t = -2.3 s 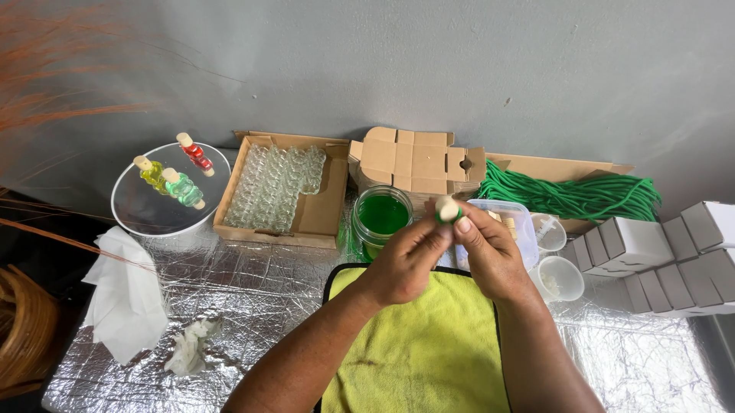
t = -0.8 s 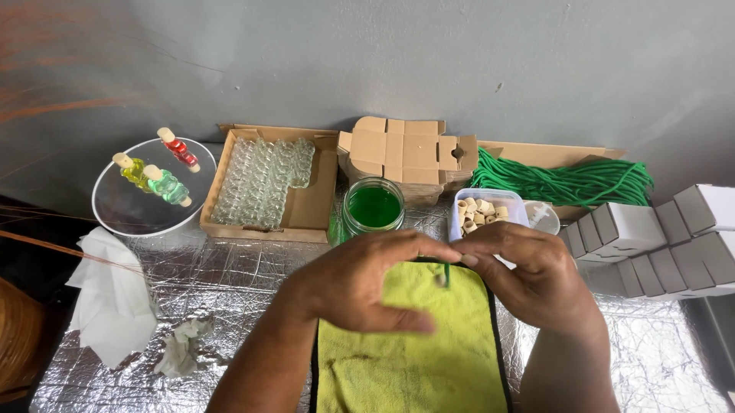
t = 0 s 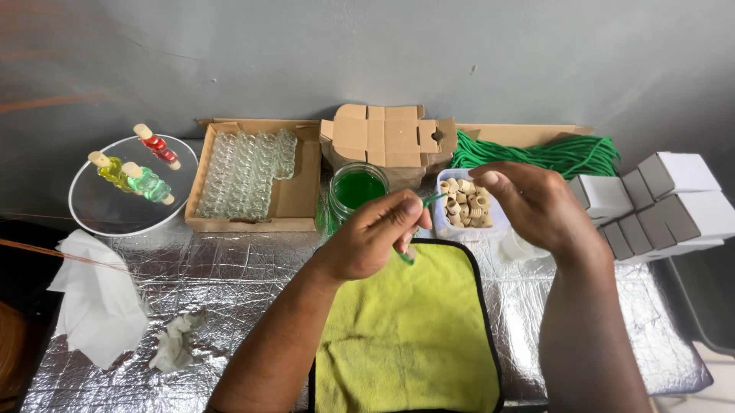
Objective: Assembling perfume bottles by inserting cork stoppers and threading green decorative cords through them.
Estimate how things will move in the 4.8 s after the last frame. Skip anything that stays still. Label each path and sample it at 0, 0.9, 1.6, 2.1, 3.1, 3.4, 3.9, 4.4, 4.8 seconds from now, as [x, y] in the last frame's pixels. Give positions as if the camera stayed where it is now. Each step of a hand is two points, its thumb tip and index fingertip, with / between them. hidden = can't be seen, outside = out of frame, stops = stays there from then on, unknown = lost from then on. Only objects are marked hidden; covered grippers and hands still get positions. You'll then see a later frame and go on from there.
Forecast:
green cord piece: [425, 205] [432, 216] [435, 221] [437, 224] [433, 216] [426, 201] [427, 193] [416, 188] [404, 218]
left hand: [412, 204]/[424, 228] [415, 216]/[422, 241] [416, 221]/[422, 247] [417, 226]/[421, 252] [415, 220]/[421, 245] [414, 207]/[426, 226] [417, 200]/[417, 219] [410, 194]/[411, 213] [412, 197]/[415, 210]
right hand: [488, 176]/[475, 173] [434, 217]/[454, 226] [432, 212]/[454, 238] [429, 223]/[452, 234] [443, 205]/[452, 228] [457, 220]/[450, 216] [441, 201]/[439, 179] [415, 195]/[413, 190] [425, 195]/[421, 192]

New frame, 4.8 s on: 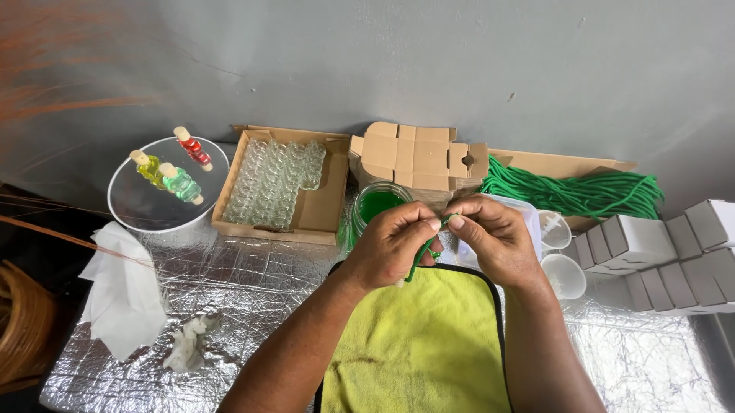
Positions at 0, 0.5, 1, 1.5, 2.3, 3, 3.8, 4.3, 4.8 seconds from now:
wooden bottle cap: hidden [406, 279] [412, 281] [416, 289] [444, 267] [430, 263] hidden hidden hidden
green cord piece: [427, 244] [442, 223] [431, 260] [430, 272] [440, 248] [436, 253] [448, 214] [447, 214] [422, 230]
left hand: [437, 224]/[440, 237] [439, 233]/[438, 247] [369, 299]/[388, 296] [351, 314]/[357, 309] [452, 230]/[446, 221] [447, 216]/[454, 236] [442, 212]/[440, 233] [439, 217]/[434, 232] [442, 219]/[438, 231]
right hand: [451, 222]/[447, 218] [454, 220]/[448, 216] [459, 236]/[455, 232] [454, 242]/[447, 236] [456, 222]/[455, 216] [459, 215]/[454, 211] [469, 216]/[458, 197] [462, 215]/[454, 197] [455, 216]/[449, 199]

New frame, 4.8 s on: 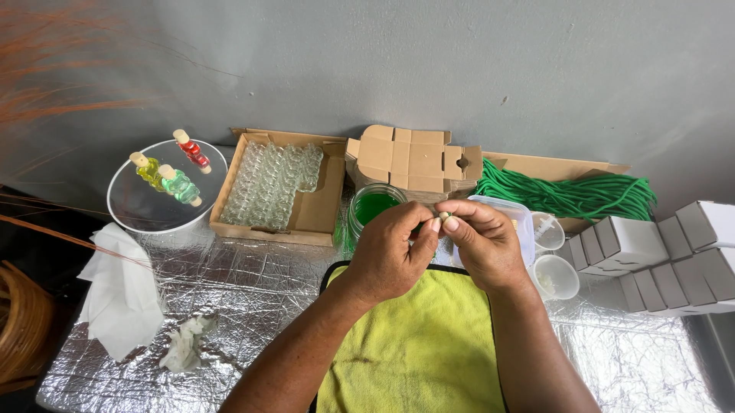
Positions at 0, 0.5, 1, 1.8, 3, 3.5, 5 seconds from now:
wooden bottle cap: hidden hidden [416, 293] [414, 284] [421, 280] [423, 275] [425, 264]
green cord piece: [416, 233] [420, 247] [426, 262] [443, 239] [471, 217] [478, 215] [500, 212]
left hand: [434, 222]/[431, 233] [439, 213]/[435, 231] [444, 217]/[447, 236] [447, 221]/[451, 234] [448, 230]/[452, 244] [446, 231]/[449, 245] [444, 237]/[441, 249]
right hand: [448, 220]/[443, 203] [448, 218]/[442, 206] [445, 220]/[437, 218] [477, 197]/[465, 197] [526, 185]/[515, 182] [546, 183]/[535, 181] [575, 181]/[570, 184]

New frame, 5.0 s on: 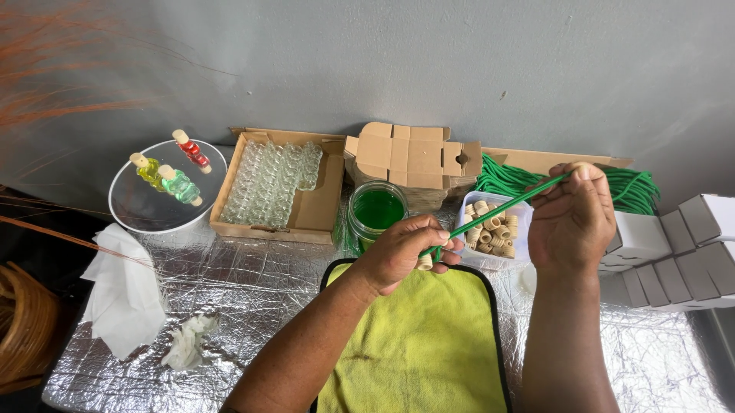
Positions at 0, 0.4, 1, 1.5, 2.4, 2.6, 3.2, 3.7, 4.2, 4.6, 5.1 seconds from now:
wooden bottle cap: [425, 262] [429, 254] [431, 251] [431, 251] [429, 248] [427, 246] [434, 236] [436, 241] [434, 236] [430, 223] [435, 232]
green cord piece: [500, 209] [515, 204] [514, 202] [514, 202] [480, 225] [450, 226] [443, 232] [445, 233] [445, 232] [457, 224] [469, 239]
left hand: [444, 235]/[440, 246] [442, 233]/[441, 246] [444, 232]/[446, 243] [443, 232]/[446, 244] [439, 228]/[443, 242] [436, 226]/[443, 238] [432, 202]/[452, 224] [440, 218]/[454, 225] [439, 219]/[444, 224] [441, 234]/[426, 215] [445, 252]/[430, 225]
right hand: [576, 176]/[571, 179] [594, 172]/[595, 180] [599, 168]/[592, 168] [607, 168]/[599, 169] [602, 168]/[605, 164] [570, 176]/[567, 167] [451, 216]/[440, 209] [451, 218]/[442, 214] [454, 218]/[446, 214] [451, 233]/[439, 202] [442, 246]/[435, 211]

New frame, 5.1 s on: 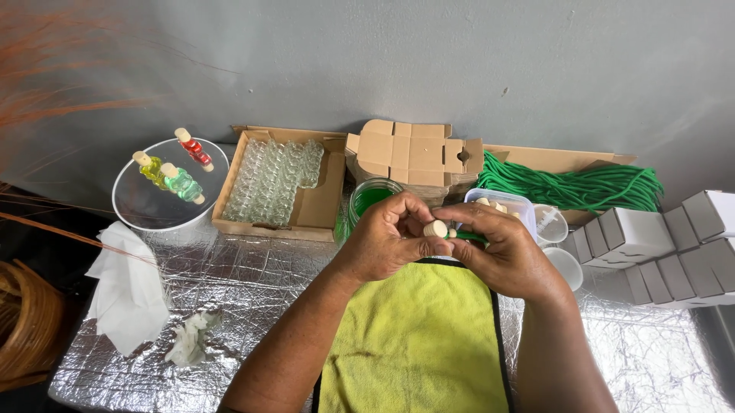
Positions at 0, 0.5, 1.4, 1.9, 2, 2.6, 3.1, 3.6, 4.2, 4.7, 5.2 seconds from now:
wooden bottle cap: [435, 229] [457, 209] [479, 199] [474, 206] [472, 210] [468, 210] [466, 210] [469, 210] [469, 210] [475, 209] [477, 207]
green cord piece: [469, 236] [488, 220] [509, 214] [507, 220] [505, 223] [496, 219] [493, 217] [497, 218] [497, 219] [503, 216] [504, 216]
small wooden bead: [451, 233] [475, 215] [495, 207] [494, 212] [492, 215] [485, 212] [485, 210] [489, 211] [489, 212] [494, 210] [497, 210]
small green perfume bottle: [425, 249] [425, 249] [431, 248] [447, 244] [448, 238] [454, 226] [458, 231] [461, 228] [454, 230] [464, 229] [461, 228]
left hand: [445, 249]/[430, 223] [417, 209]/[428, 201] [430, 259]/[425, 232] [461, 258]/[460, 244] [465, 249]/[468, 236] [482, 230]/[482, 224] [452, 226]/[472, 223] [468, 239]/[473, 220] [481, 249]/[466, 229] [471, 235]/[466, 223] [456, 216]/[461, 216]
right hand: [442, 244]/[435, 209] [458, 220]/[458, 195] [482, 211]/[488, 184] [480, 216]/[479, 189] [480, 221]/[476, 195] [474, 217]/[470, 194] [471, 219]/[466, 201] [476, 216]/[470, 195] stops

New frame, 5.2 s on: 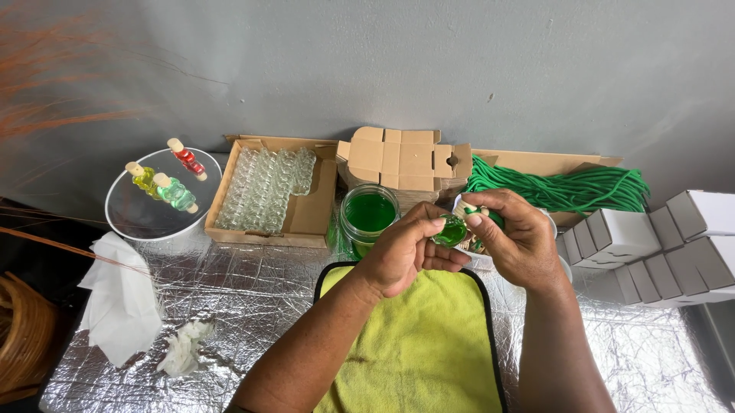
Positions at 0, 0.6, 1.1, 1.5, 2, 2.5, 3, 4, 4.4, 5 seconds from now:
wooden bottle cap: [465, 210] [460, 216] [461, 214] [460, 215] [460, 216] [451, 222] [458, 218] [460, 216] [456, 215] [448, 221]
green cord piece: [491, 218] [488, 223] [489, 221] [488, 222] [489, 223] [482, 228] [486, 226] [486, 225] [483, 225] [476, 230]
small wooden bead: [485, 212] [480, 217] [481, 215] [479, 216] [480, 217] [471, 222] [478, 219] [480, 219] [475, 219] [464, 227]
small green perfume bottle: [450, 231] [452, 234] [447, 231] [450, 231] [449, 234] [439, 236] [449, 233] [448, 232] [440, 230] [427, 222]
left hand: [445, 219]/[450, 219] [468, 252]/[458, 223] [458, 247]/[446, 228] [456, 242]/[441, 231] [462, 250]/[450, 225] [463, 254]/[441, 239] [452, 244]/[439, 236] [458, 247]/[450, 231] [456, 239]/[433, 230] [444, 229]/[438, 206]
right hand: [466, 218]/[463, 199] [463, 220]/[460, 204] [463, 218]/[459, 201] [464, 221]/[460, 203] [462, 222]/[459, 204] [456, 226]/[452, 209] [462, 225]/[459, 208] [463, 223]/[453, 201] [456, 225]/[451, 200] [440, 235]/[442, 199]

